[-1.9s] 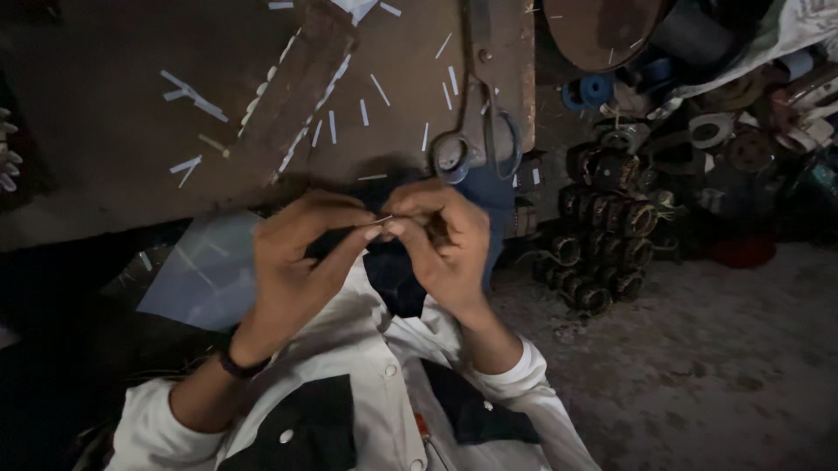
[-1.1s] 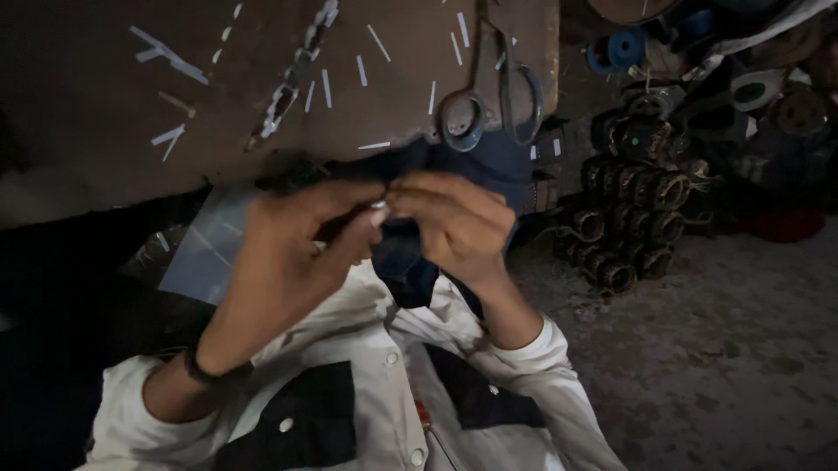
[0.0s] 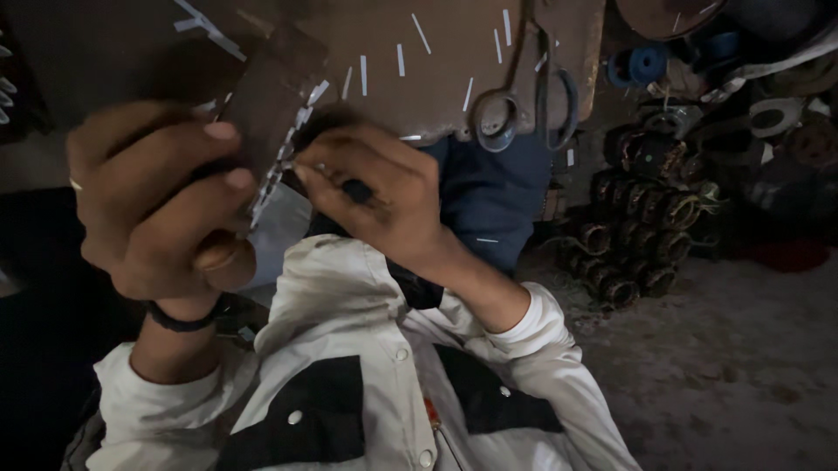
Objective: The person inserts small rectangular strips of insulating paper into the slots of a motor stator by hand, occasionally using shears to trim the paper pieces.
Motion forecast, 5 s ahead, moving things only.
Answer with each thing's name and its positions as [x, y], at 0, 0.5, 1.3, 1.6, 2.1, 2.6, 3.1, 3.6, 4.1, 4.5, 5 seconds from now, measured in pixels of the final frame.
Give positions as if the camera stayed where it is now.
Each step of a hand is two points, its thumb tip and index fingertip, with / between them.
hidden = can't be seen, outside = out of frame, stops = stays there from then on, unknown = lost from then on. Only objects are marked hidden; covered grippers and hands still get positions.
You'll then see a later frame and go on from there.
brown metal motor stator: [259, 131] [255, 125] [284, 82] [303, 65] hidden hidden hidden [324, 38] [324, 38] [324, 38] [313, 90]
small white paper piece: hidden hidden hidden hidden hidden hidden outside [435, 194] [415, 203] [461, 167] [334, 143]
left hand: [233, 251]/[236, 178] [242, 237]/[230, 193] [258, 160]/[266, 96] [308, 66]/[326, 38] [353, 26]/outside [350, 14]/outside outside [427, 223]/[412, 186] [395, 212]/[401, 209] [419, 185]/[430, 97] [323, 126]/[326, 82]

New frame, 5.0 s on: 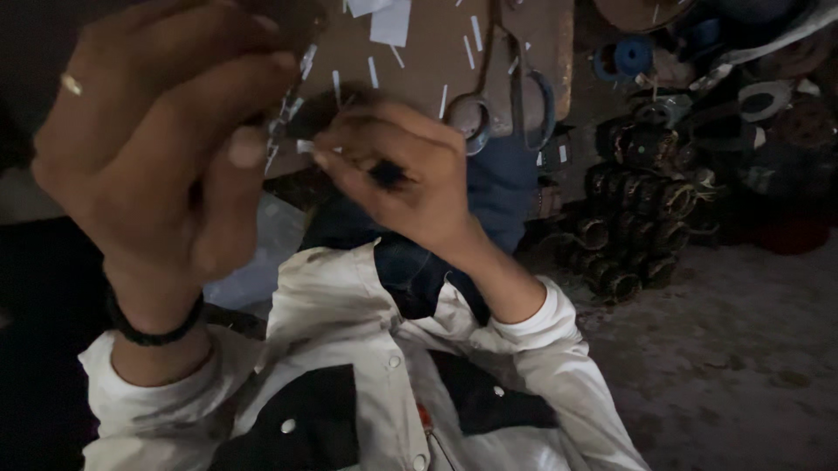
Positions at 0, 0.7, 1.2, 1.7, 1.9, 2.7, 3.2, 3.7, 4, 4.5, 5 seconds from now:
brown metal motor stator: [262, 92] [238, 103] [240, 103] [241, 109] [243, 113] [244, 109] [245, 112] [236, 118] [246, 119] [247, 108] [264, 69]
small white paper piece: [305, 147] [286, 135] [292, 137] [282, 137] [284, 143] [283, 135] hidden hidden hidden hidden hidden
left hand: [276, 127]/[279, 85] [233, 200]/[179, 56] [229, 202]/[200, 126] [224, 211]/[202, 149] [230, 213]/[200, 160] [229, 211]/[203, 175] [230, 219]/[183, 216] [204, 220]/[186, 190] [225, 224]/[204, 191] [234, 205]/[179, 163] [279, 93]/[219, 126]
right hand: [327, 159]/[329, 141] [304, 146]/[308, 126] [307, 154]/[312, 122] [296, 151]/[301, 125] [298, 153]/[301, 122] [299, 123]/[338, 100] [304, 139]/[313, 121] [303, 169]/[297, 140] [326, 172]/[302, 138] [393, 80]/[397, 26] outside

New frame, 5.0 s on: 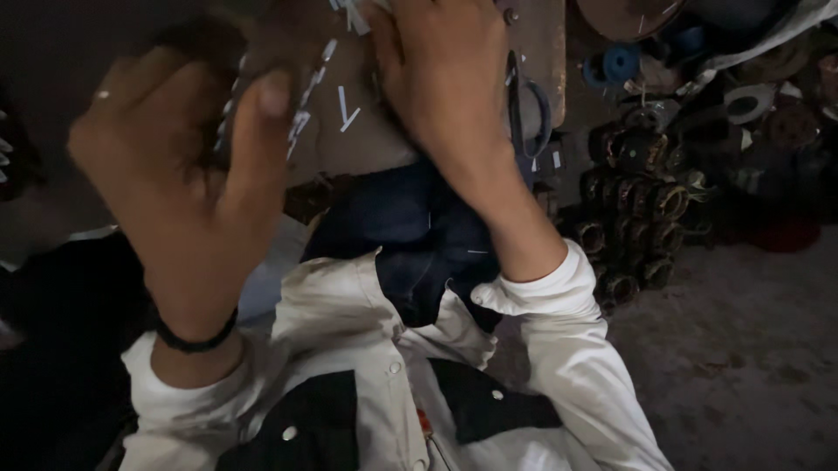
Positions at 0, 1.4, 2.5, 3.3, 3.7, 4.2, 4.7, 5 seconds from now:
brown metal motor stator: [268, 85] [265, 63] [240, 97] [233, 97] [239, 83] [274, 70] [244, 50] [244, 50]
small white paper piece: hidden [397, 218] [289, 133] [276, 135] hidden hidden hidden hidden
left hand: [283, 108]/[226, 140] [391, 219]/[398, 209] [236, 179]/[208, 76] [221, 181]/[189, 64] [245, 168]/[119, 48] [299, 81]/outside [390, 234]/[370, 191] [379, 218]/[373, 195]
right hand: [376, 11]/outside [429, 204]/[413, 195] [301, 141]/[307, 121] [293, 118]/[326, 94] [349, 72]/[349, 4] [362, 191]/[363, 188] [422, 190]/[434, 175] [431, 186]/[421, 186]

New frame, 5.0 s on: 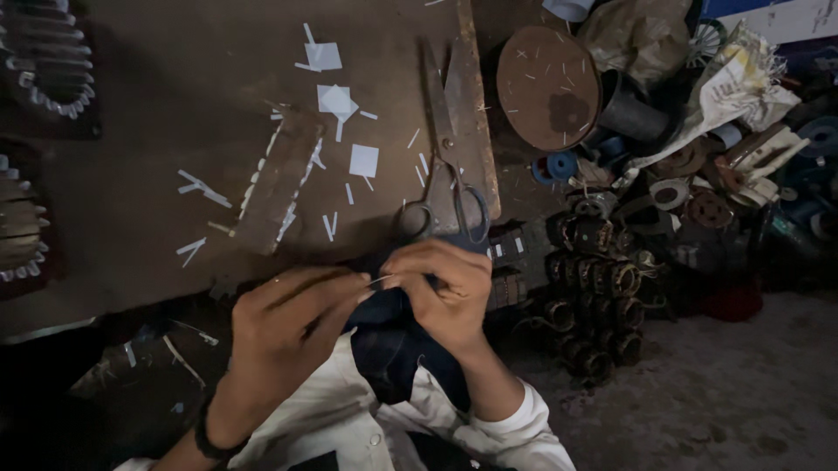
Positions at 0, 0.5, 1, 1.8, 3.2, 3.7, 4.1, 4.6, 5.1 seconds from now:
brown metal motor stator: [279, 181] [279, 181] [279, 181] [266, 196] [272, 217] [282, 190] [277, 198] stops
small white paper piece: [378, 280] [359, 300] [346, 260] [305, 213] hidden hidden hidden hidden hidden
small white paper piece: [364, 161] [364, 161] [364, 161] [364, 161] [364, 161] [357, 173] [352, 251] [364, 288] [378, 256]
left hand: [362, 296]/[358, 277] [351, 301]/[355, 290] [281, 187]/[284, 143] [257, 197]/[290, 166] [298, 211]/[306, 174] [309, 190]/[302, 143] [230, 277]/[205, 221] [356, 297]/[352, 268] [377, 261]/[373, 237]
right hand: [403, 268]/[395, 268] [388, 291]/[367, 282] [361, 261]/[369, 255] [320, 222]/[325, 209] [326, 207]/[351, 185] [347, 252]/[357, 189] [360, 265]/[365, 264] [397, 244]/[409, 229] [435, 228]/[461, 213]

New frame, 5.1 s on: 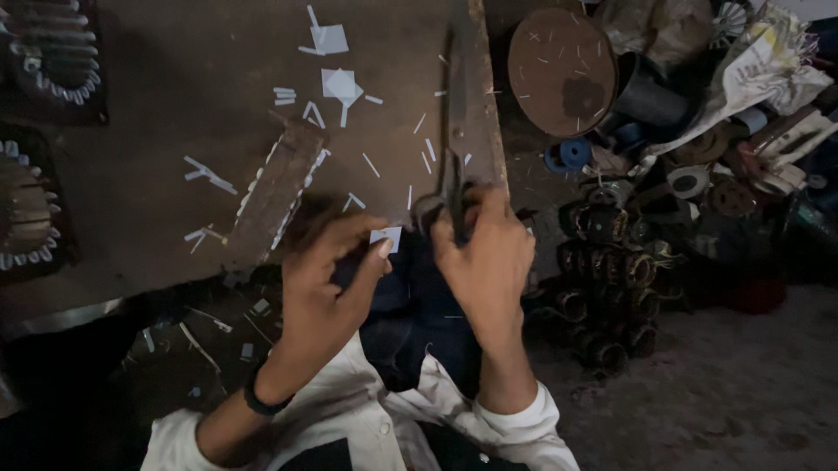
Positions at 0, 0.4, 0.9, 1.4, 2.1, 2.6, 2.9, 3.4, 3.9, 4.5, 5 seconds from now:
large metal shears: [457, 133] [466, 189] [425, 256] [415, 260] [413, 264] [484, 170] [440, 239] [408, 272] [405, 272] [451, 97] [432, 100]
small white paper piece: [385, 239] [393, 199] [408, 165] [413, 169] [403, 175] [395, 239] [388, 209] [396, 187] [388, 189] [394, 216] [407, 266]
left hand: [385, 246]/[380, 221] [392, 208]/[393, 182] [401, 187]/[400, 154] [403, 189]/[403, 161] [399, 195]/[397, 165] [390, 247]/[392, 225] [382, 217]/[381, 191] [392, 206]/[390, 169] [389, 211]/[386, 174] [380, 222]/[378, 206] [398, 277]/[393, 261]
right hand: [445, 212]/[472, 196] [450, 290]/[439, 278] [395, 337]/[416, 321] [388, 323]/[407, 319] [410, 319]/[407, 320] [440, 260]/[454, 249] [412, 320]/[420, 302] [386, 336]/[404, 323] [393, 325]/[399, 329] [452, 173]/[468, 153] [425, 259]/[430, 251]

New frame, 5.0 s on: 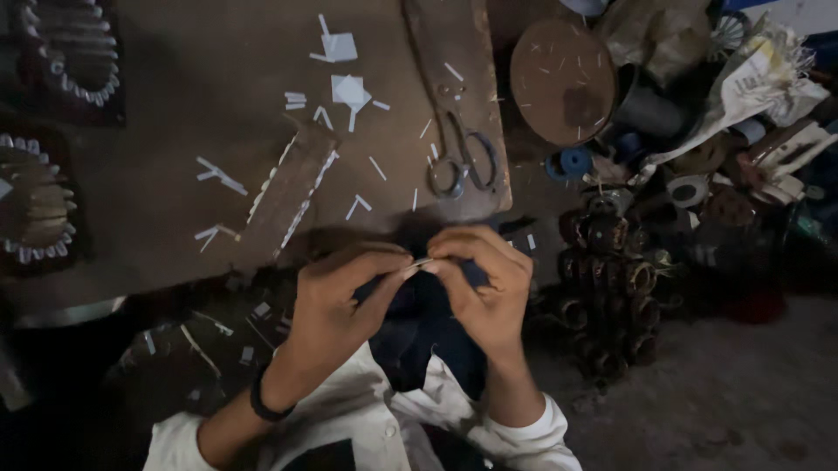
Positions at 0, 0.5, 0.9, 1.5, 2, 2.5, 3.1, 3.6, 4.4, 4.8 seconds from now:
small white paper piece: [420, 263] [404, 313] [401, 315] [335, 219] [315, 188] [309, 193] hidden hidden hidden hidden
small white paper piece: [339, 47] hidden hidden hidden hidden hidden hidden hidden hidden [399, 127]
small white paper piece: [352, 93] [352, 93] [352, 93] [352, 93] hidden hidden hidden hidden [380, 88] [382, 158]
left hand: [407, 274]/[403, 258] [395, 312]/[400, 314] [398, 319]/[403, 311] [236, 214]/[251, 187] [225, 218]/[269, 180] [209, 224]/[259, 171] [202, 227]/[253, 169] [200, 247]/[214, 151] [144, 225]/[177, 174] [216, 316]/[180, 288]
right hand: [434, 257]/[439, 249] [420, 306]/[414, 302] [422, 303]/[413, 300] [354, 232]/[356, 219] [322, 199]/[324, 182] [319, 203]/[323, 186] [343, 160]/[352, 132] [338, 91]/[349, 86] [413, 95]/[408, 76] [399, 174]/[398, 128]

